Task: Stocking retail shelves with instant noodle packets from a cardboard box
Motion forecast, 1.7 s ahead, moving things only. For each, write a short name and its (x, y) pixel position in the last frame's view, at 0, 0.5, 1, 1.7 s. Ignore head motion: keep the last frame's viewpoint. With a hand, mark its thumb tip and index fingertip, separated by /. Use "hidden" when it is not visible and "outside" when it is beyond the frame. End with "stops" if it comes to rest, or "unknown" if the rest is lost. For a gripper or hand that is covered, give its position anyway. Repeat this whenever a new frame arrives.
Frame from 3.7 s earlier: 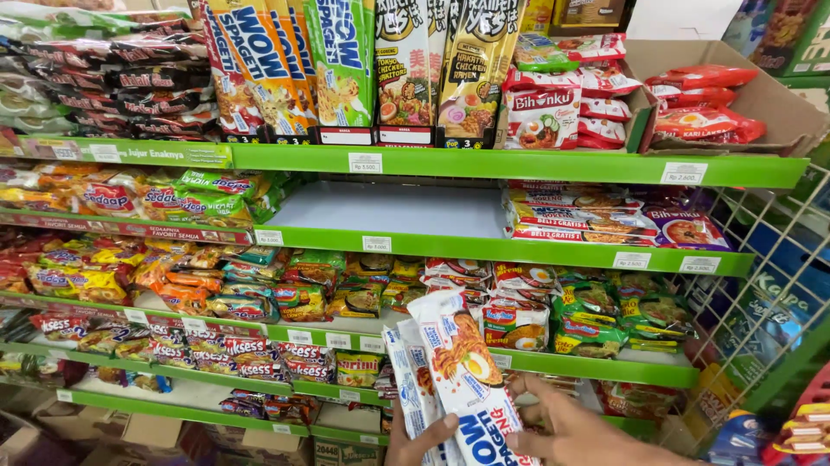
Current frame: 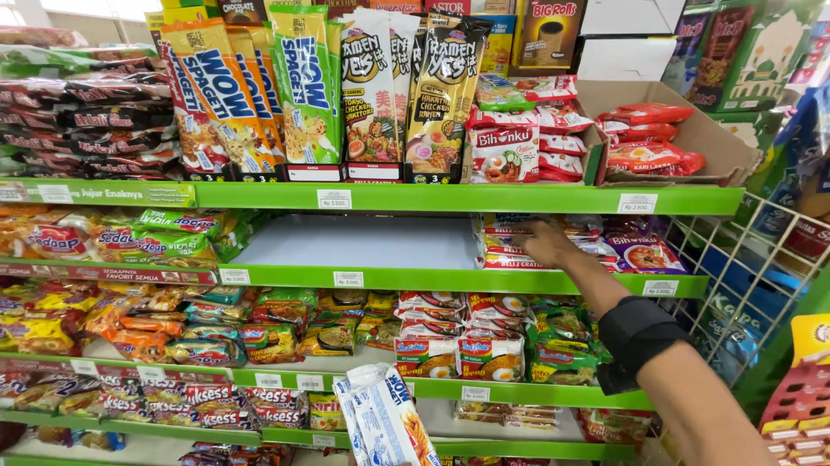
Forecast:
white WOW Spageti noodle packet: (551, 241) (552, 239) (544, 258) (544, 258)
white WOW Spageti noodle packet: hidden hidden (394, 429) outside
right hand: (512, 239)/(511, 225) (517, 244)/(519, 238) (502, 303)/(511, 277) outside/(492, 458)

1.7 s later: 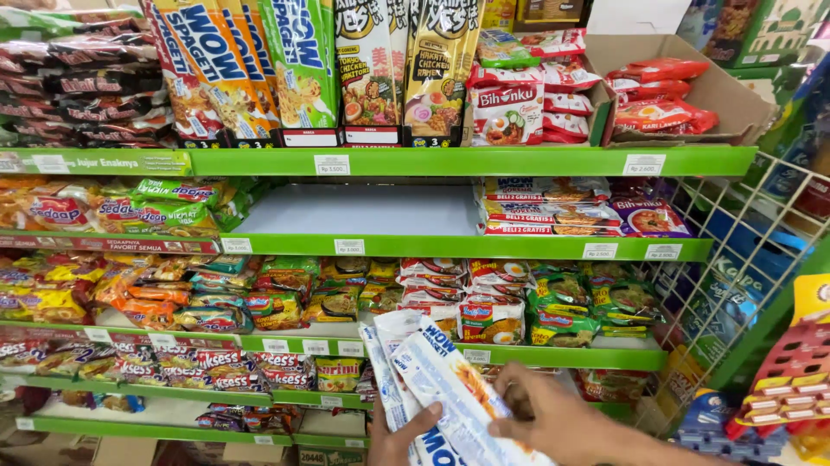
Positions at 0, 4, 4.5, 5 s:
right hand: (493, 428)/(495, 388) (527, 167)/(531, 160) (522, 207)/(530, 176) (452, 437)/(444, 392)

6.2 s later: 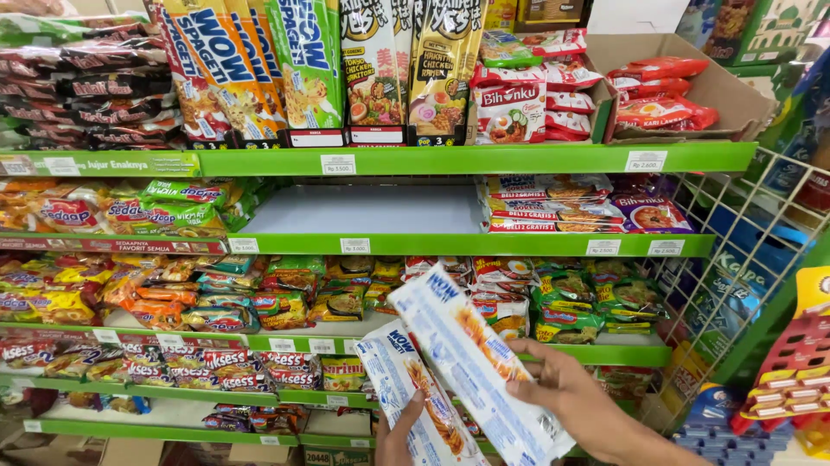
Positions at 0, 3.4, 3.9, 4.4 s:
white WOW Spageti noodle packet: (480, 365) (541, 188) (541, 195) (543, 203)
right hand: (504, 385)/(495, 349) (527, 172)/(528, 166) (509, 184)/(511, 183) (507, 266)/(492, 259)

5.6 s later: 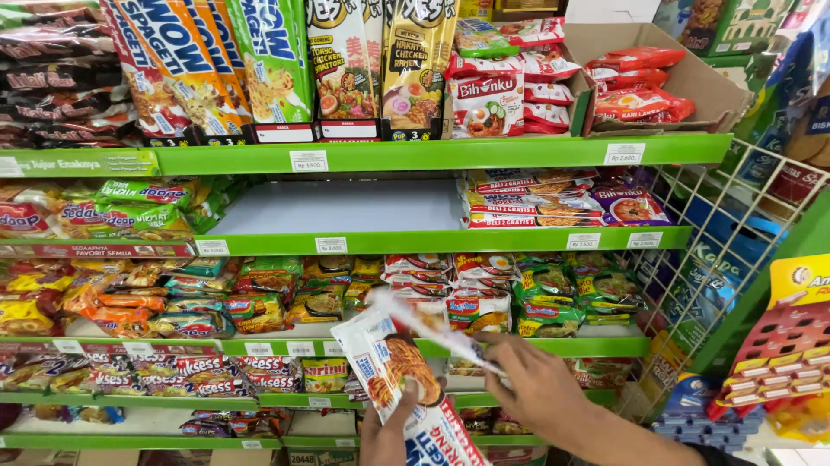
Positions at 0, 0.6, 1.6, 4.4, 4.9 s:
white WOW Spageti noodle packet: (438, 334) (485, 259) (524, 199) hidden hidden
white WOW Spageti Goreng noodle packet: (409, 399) (403, 404) (393, 397) (527, 178) (522, 179)
left hand: (412, 380)/(409, 366) (398, 389)/(402, 379) (392, 395)/(400, 373) unknown
right hand: (488, 375)/(494, 354) (537, 269)/(518, 246) (551, 218)/(543, 198) (521, 150)/(516, 130) (498, 165)/(501, 152)

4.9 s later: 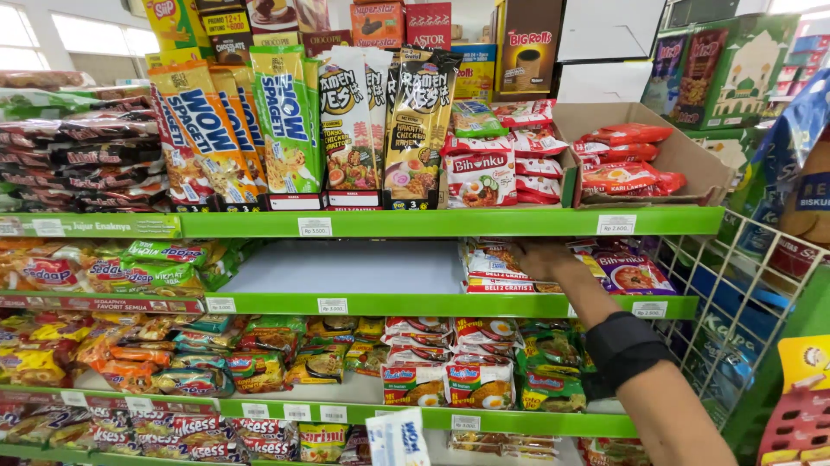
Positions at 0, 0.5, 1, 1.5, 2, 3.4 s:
white WOW Spageti Goreng noodle packet: (534, 261) (534, 280) (534, 280) (534, 280) (534, 280) hidden
white WOW Spageti Goreng noodle packet: hidden outside outside outside (504, 382) (521, 303)
right hand: (509, 248)/(512, 234) (501, 291)/(502, 272) outside/(449, 465) outside (567, 382)/(568, 360) (625, 302)/(633, 297)

